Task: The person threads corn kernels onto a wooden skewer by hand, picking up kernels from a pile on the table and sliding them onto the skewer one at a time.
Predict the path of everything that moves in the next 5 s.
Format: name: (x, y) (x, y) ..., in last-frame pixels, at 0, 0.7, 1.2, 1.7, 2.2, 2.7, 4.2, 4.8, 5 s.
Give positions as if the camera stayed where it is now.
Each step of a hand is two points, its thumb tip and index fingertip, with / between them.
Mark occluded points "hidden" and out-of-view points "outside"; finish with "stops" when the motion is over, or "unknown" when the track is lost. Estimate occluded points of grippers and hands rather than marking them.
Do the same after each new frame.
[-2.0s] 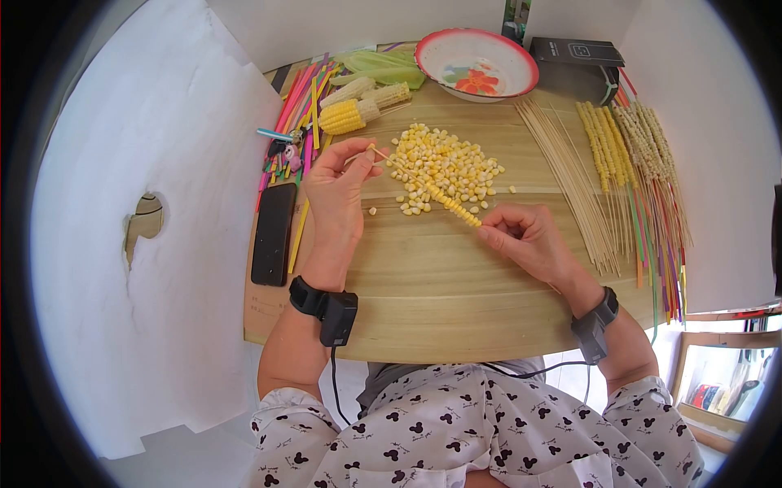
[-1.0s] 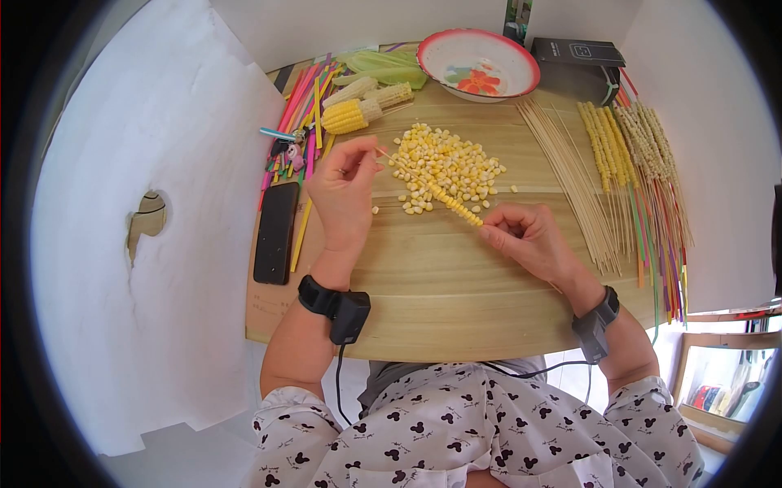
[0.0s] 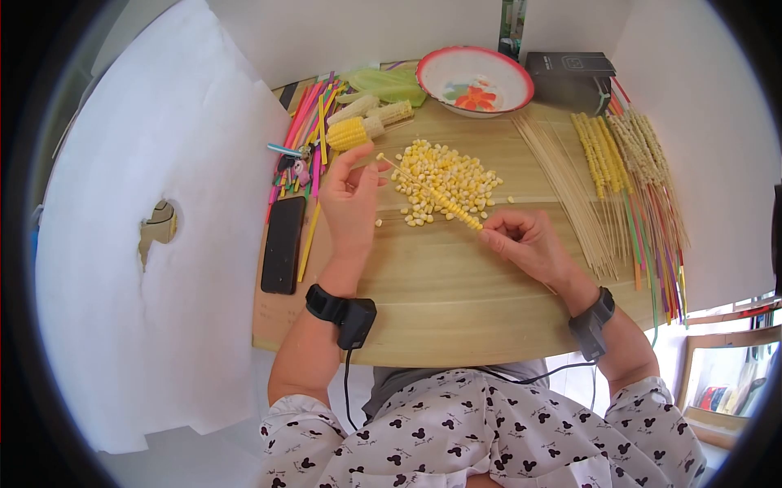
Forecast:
wooden skewer with corn kernels: (462, 215) (462, 219) (464, 218) (469, 215) (470, 213) (482, 205) (465, 220) stops
yellow corn kernel: (380, 156) (378, 163) (382, 161) (415, 175) (430, 184) hidden hidden hidden hidden
left hand: (373, 164)/(373, 148) (371, 164)/(378, 162) (372, 162)/(380, 163) (408, 178)/(412, 176) (425, 186)/(431, 186) (393, 205)/(385, 201) (377, 169)/(377, 156) stops
right hand: (484, 236)/(490, 242) (485, 241)/(491, 246) (488, 240)/(493, 247) (492, 236)/(495, 243) (492, 234)/(493, 239) (499, 222)/(499, 228) (488, 241)/(490, 247) stops

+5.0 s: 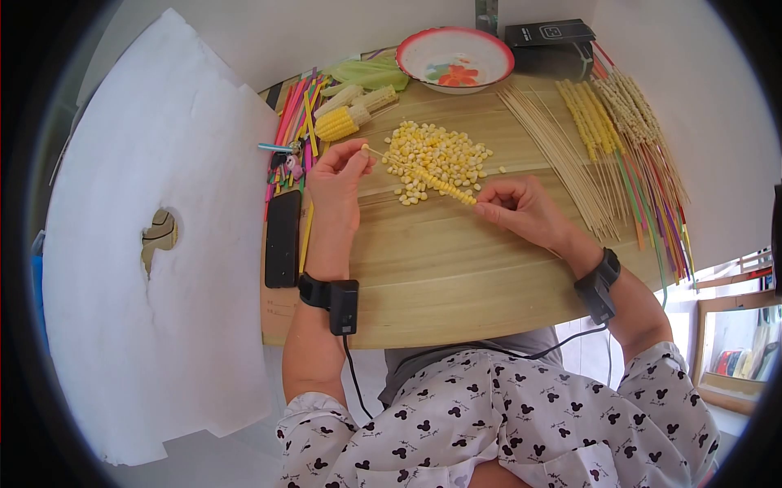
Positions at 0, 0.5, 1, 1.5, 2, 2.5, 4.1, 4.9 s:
wooden skewer with corn kernels: (455, 193) (455, 193) (456, 193) (459, 185) (470, 173) (466, 175) (454, 190) (455, 190)
yellow corn kernel: (364, 146) (368, 147) (375, 150) (416, 159) hidden hidden hidden hidden
left hand: (364, 152)/(363, 142) (367, 155)/(365, 143) (371, 156)/(369, 143) (409, 168)/(410, 153) (390, 165)/(391, 152) (407, 182)/(403, 176) (363, 153)/(364, 146) (365, 153)/(364, 147)
right hand: (480, 211)/(483, 216) (480, 211)/(484, 216) (480, 210)/(484, 216) (480, 201)/(485, 211) (486, 190)/(489, 198) (484, 194)/(489, 202) (479, 208)/(485, 214) (480, 208)/(484, 215)

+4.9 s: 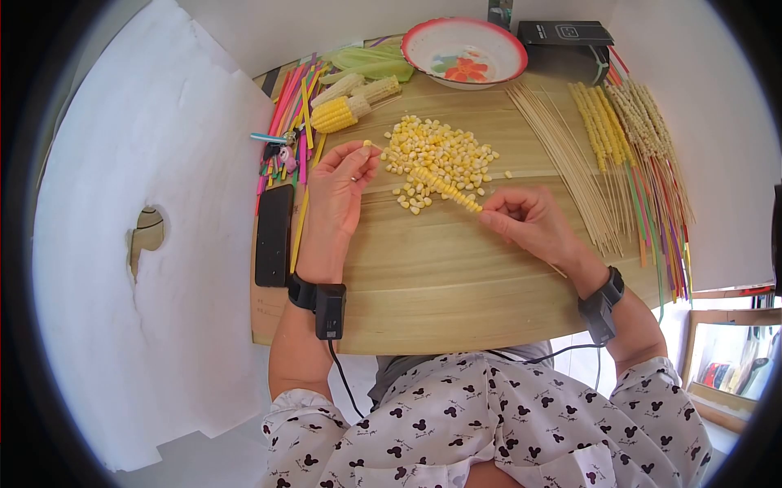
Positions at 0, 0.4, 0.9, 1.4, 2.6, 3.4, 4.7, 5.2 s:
wooden skewer with corn kernels: (459, 198) (460, 200) (459, 198) (459, 200) (463, 194) (467, 193) (480, 182) (479, 189)
yellow corn kernel: (367, 143) (367, 144) (364, 141) (367, 142) (384, 146) (416, 160) hidden hidden
left hand: (363, 151)/(363, 143) (363, 151)/(363, 143) (364, 149)/(361, 141) (368, 149)/(364, 141) (373, 152)/(380, 148) (408, 165)/(413, 159) (417, 188)/(413, 181) (416, 187)/(414, 181)
right hand: (485, 219)/(489, 225) (484, 220)/(487, 226) (484, 219)/(488, 225) (484, 221)/(489, 226) (488, 214)/(491, 222) (490, 214)/(494, 222) (502, 203)/(501, 205) (501, 212)/(503, 211)

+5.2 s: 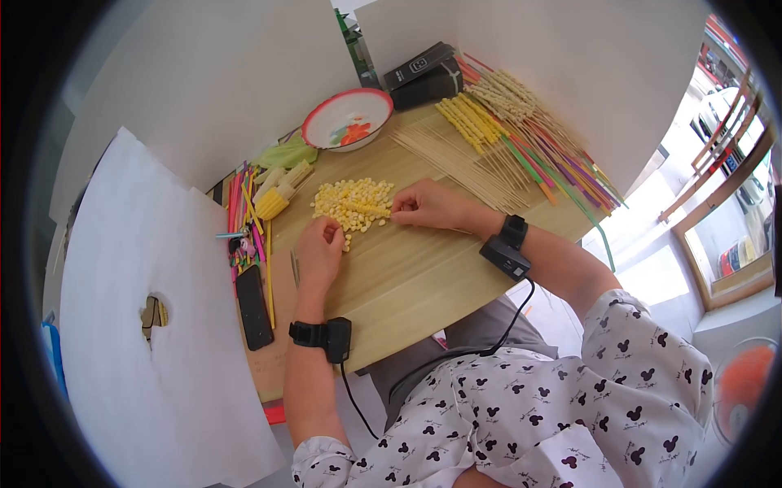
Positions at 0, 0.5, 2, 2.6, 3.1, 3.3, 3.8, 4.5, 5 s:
wooden skewer with corn kernels: (375, 211) (377, 212) (377, 201) (382, 193) (388, 172) (397, 161) (391, 169) (388, 179) (385, 185)
left hand: (338, 230)/(335, 227) (339, 231)/(336, 227) (320, 218)/(319, 210) (339, 295)/(339, 286) (360, 218)/(362, 199) (399, 203)/(398, 182) (359, 206)/(358, 195) (354, 217)/(351, 208) (362, 222)/(358, 211)
right hand: (397, 220)/(402, 220) (399, 220)/(401, 218) (396, 209)/(399, 211) (399, 202)/(402, 208) (405, 185)/(405, 191) (410, 176)/(411, 182) (405, 183)/(408, 189) (403, 191)/(406, 196) (404, 197)/(407, 202)

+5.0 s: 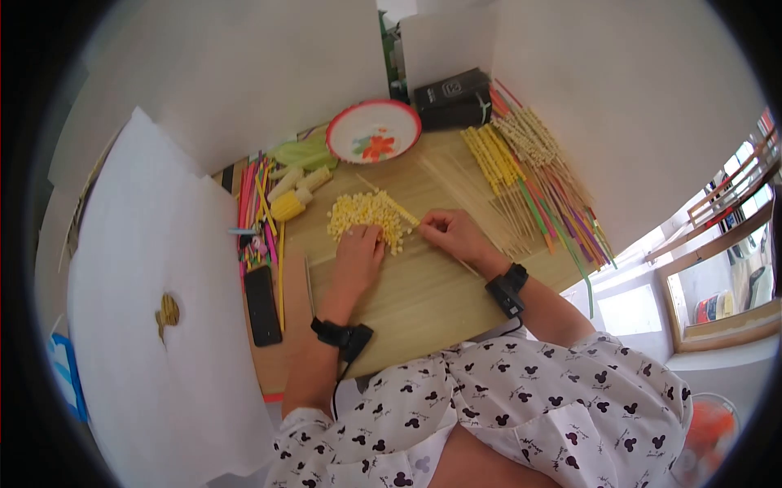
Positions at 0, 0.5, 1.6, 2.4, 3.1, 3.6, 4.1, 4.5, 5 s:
wooden skewer with corn kernels: (408, 216) (408, 220) (391, 238) (391, 246) stops
left hand: (380, 245)/(378, 234) (378, 247)/(375, 241) (321, 224)/(321, 217) (325, 224)/(326, 212) (325, 225)/(327, 213) (323, 227)/(324, 217) (324, 228)/(324, 218) (325, 228)/(326, 219) (316, 223)/(320, 216)
right hand: (424, 231)/(426, 234) (427, 231)/(427, 231) (411, 249)/(412, 251) (408, 255)/(410, 258) stops

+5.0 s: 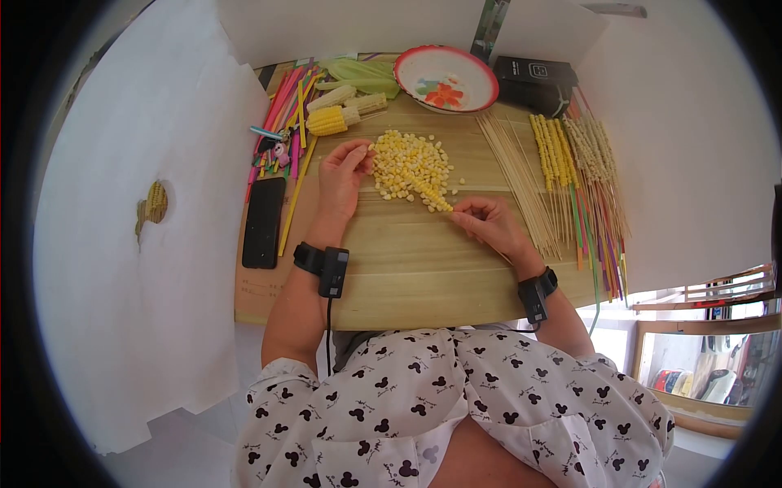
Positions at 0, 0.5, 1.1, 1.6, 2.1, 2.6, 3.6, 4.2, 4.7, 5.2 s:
wooden skewer with corn kernels: (439, 200) (441, 200) (442, 200) (444, 199) (460, 183) (453, 187) (440, 199) stops
yellow corn kernel: (370, 148) (371, 147) (381, 153) (404, 166) hidden hidden hidden hidden hidden hidden
left hand: (361, 148)/(367, 142) (363, 149)/(369, 143) (374, 155)/(379, 151) (398, 168)/(401, 165) (396, 168)/(398, 165) (400, 191)/(401, 184) (363, 151)/(363, 144) stops
right hand: (455, 217)/(455, 221) (457, 215)/(457, 218) (458, 215)/(458, 219) (459, 213)/(459, 217) (468, 200)/(468, 203) (465, 205)/(465, 206) (458, 217)/(456, 216) stops

